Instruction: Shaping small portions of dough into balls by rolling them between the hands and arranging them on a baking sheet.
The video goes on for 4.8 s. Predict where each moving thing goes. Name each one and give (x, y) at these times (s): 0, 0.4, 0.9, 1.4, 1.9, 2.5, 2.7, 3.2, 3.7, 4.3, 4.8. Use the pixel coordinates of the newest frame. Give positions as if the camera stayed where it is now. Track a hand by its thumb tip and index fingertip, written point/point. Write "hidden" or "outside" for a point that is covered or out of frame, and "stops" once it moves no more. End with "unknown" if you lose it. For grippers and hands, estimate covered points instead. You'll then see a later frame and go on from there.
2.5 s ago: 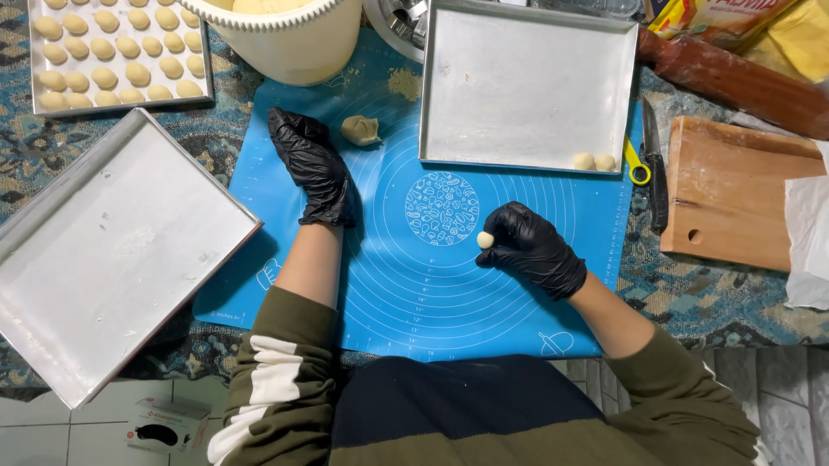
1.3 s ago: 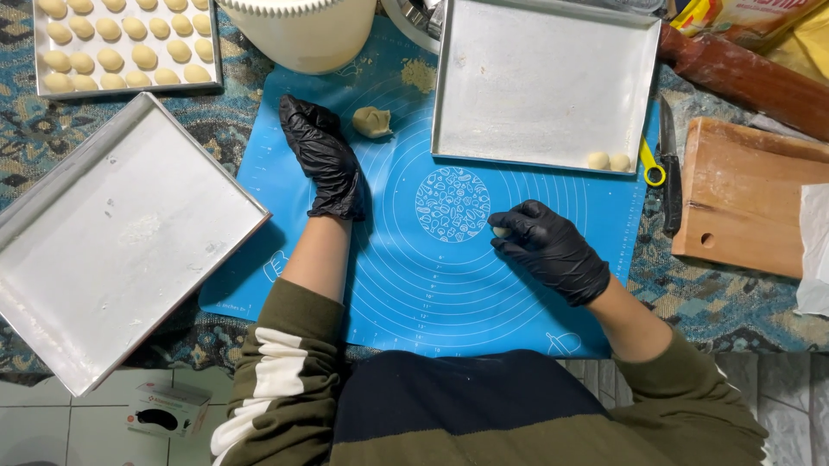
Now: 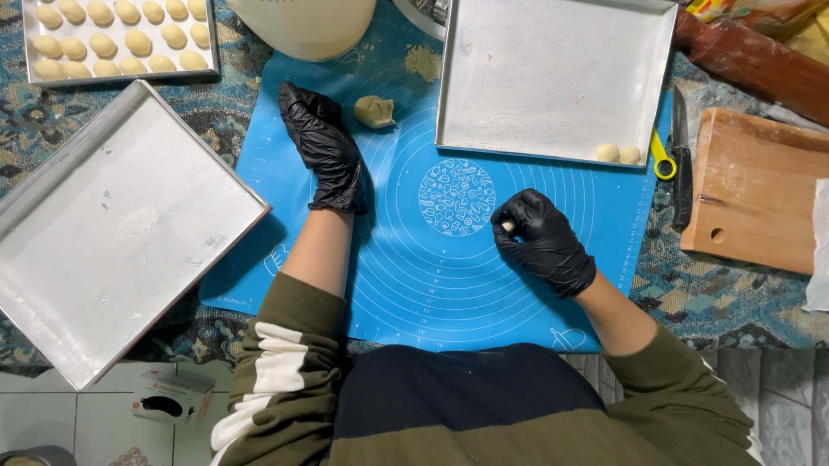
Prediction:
small dough ball: (508, 227) (504, 225) (500, 225) (499, 224) (497, 232) (494, 237) (492, 236) (491, 239) stops
left hand: (297, 96)/(311, 95) (292, 97)/(307, 95) (300, 112)/(283, 91) (293, 108)/(284, 89) (291, 107)/(283, 89) (293, 107)/(284, 90) (293, 107)/(283, 89) (292, 109)/(282, 89) (289, 106)/(283, 86) (292, 108)/(283, 89) (303, 112)/(285, 91)
right hand: (494, 229)/(492, 215) (494, 235)/(487, 210) (498, 235)/(492, 220) (499, 235)/(488, 216) (481, 269)/(485, 221) (491, 248)/(477, 224) (479, 256)/(482, 230) (477, 255)/(486, 237) (489, 261)/(473, 223) (493, 255)/(477, 226) (495, 249)/(482, 221)

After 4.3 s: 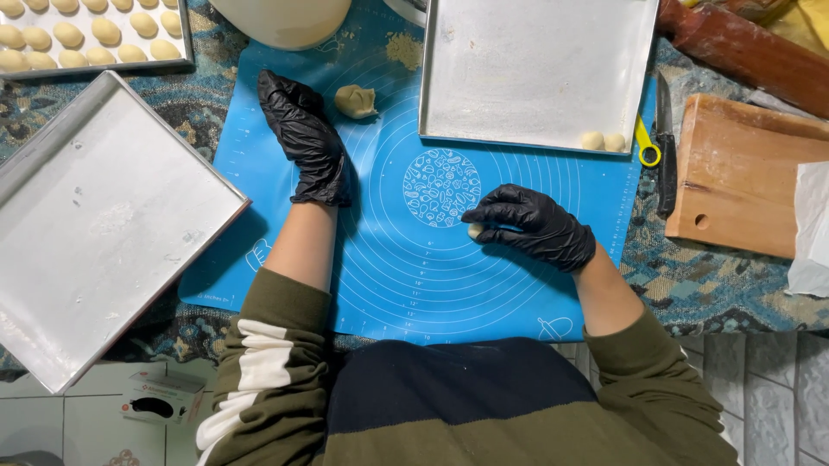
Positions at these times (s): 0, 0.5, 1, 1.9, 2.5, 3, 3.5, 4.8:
right hand: (480, 244)/(463, 216) (482, 238)/(468, 210) (412, 269)/(400, 186) (422, 212)/(436, 119) (460, 241)/(456, 214) (464, 237)/(454, 218) (461, 236)/(457, 199) (462, 232)/(461, 229)

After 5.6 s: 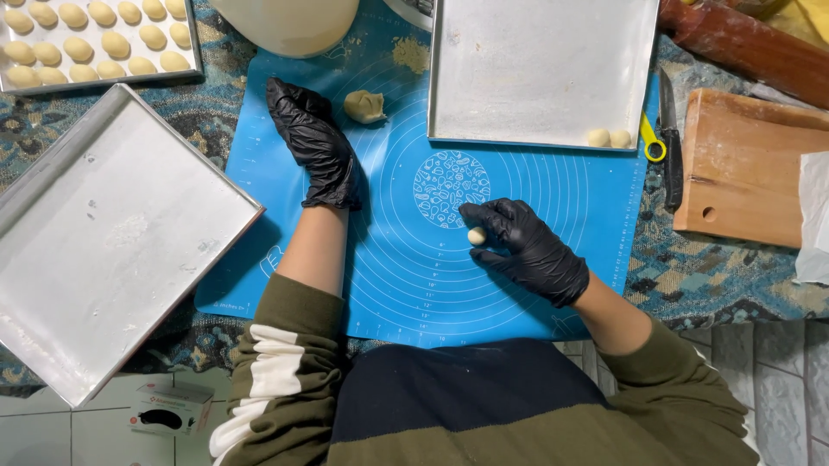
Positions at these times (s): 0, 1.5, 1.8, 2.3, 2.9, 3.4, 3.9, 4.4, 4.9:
small dough ball: (477, 236) (595, 129) (582, 134) (574, 139) stops
lump of dough: (364, 106) (364, 106) (364, 106) (364, 106) (364, 106) (369, 112) (453, 143) (484, 181) (484, 188)
left hand: (278, 148)/(268, 126) (288, 111)/(271, 89) (281, 107)/(269, 86) (293, 111)/(273, 89) (358, 76)/(359, 69) (392, 121)/(381, 97) (465, 161)/(456, 121) (488, 195)/(494, 165) (487, 202)/(493, 177)
right hand: (468, 251)/(460, 211) (589, 134)/(585, 114) (576, 141)/(575, 121) (584, 130)/(573, 121) (618, 124)/(601, 113) (629, 125)/(610, 105) (505, 159)/(507, 119) (485, 192)/(492, 161) (483, 195)/(486, 172)

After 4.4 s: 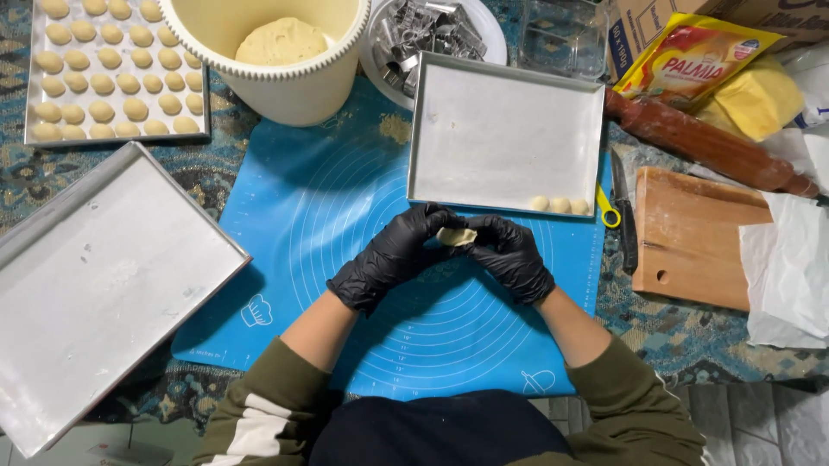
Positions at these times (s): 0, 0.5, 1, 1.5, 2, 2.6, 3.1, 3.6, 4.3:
lump of dough: (455, 236) (455, 242) (456, 237) (456, 247) (433, 228) (466, 237) (463, 240) (413, 214) (348, 179)
small dough ball: hidden hidden hidden hidden (490, 231) (483, 229) (482, 230) (495, 238) (453, 259)
left hand: (458, 249)/(463, 222) (459, 255)/(464, 233) (459, 250)/(463, 226) (455, 252)/(449, 238) (445, 234)/(446, 220) (473, 246)/(474, 221) (466, 246)/(459, 237) (423, 211)/(424, 213) (333, 158)/(331, 138)
right hand: (456, 246)/(462, 218) (455, 248)/(458, 228) (453, 233)/(455, 227) (451, 243)/(454, 243) (480, 224)/(481, 228) (463, 232)/(465, 230) (462, 237)/(471, 236) (477, 248)/(485, 239) (475, 273)/(454, 251)

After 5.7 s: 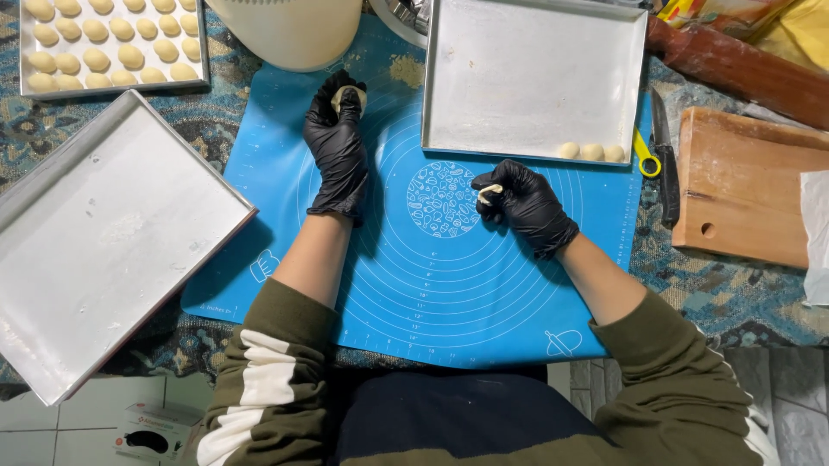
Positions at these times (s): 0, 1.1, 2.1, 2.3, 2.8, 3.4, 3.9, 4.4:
small dough ball: (488, 193) (475, 207) (487, 208) (489, 208) (492, 207) (489, 218) (492, 221) (494, 225)
right hand: (485, 193)/(485, 190) (475, 210)/(463, 201) (509, 225)/(483, 192) (514, 217)/(486, 193) (491, 213)/(487, 198) (487, 224)/(482, 216) (497, 229)/(480, 214) (500, 230)/(479, 218)

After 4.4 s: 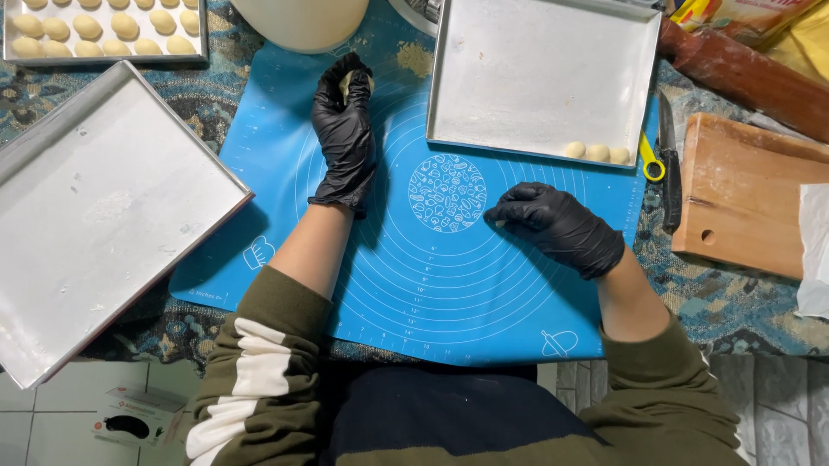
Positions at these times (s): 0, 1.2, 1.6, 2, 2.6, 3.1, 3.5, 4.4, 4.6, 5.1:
right hand: (505, 226)/(485, 213) (493, 225)/(486, 219) (494, 231)/(477, 203) (494, 231)/(476, 207) (485, 229)/(479, 218) (483, 230)/(483, 224) (486, 229)/(482, 222) (488, 218)/(491, 222) (494, 234)/(472, 208) (490, 239)/(469, 220)

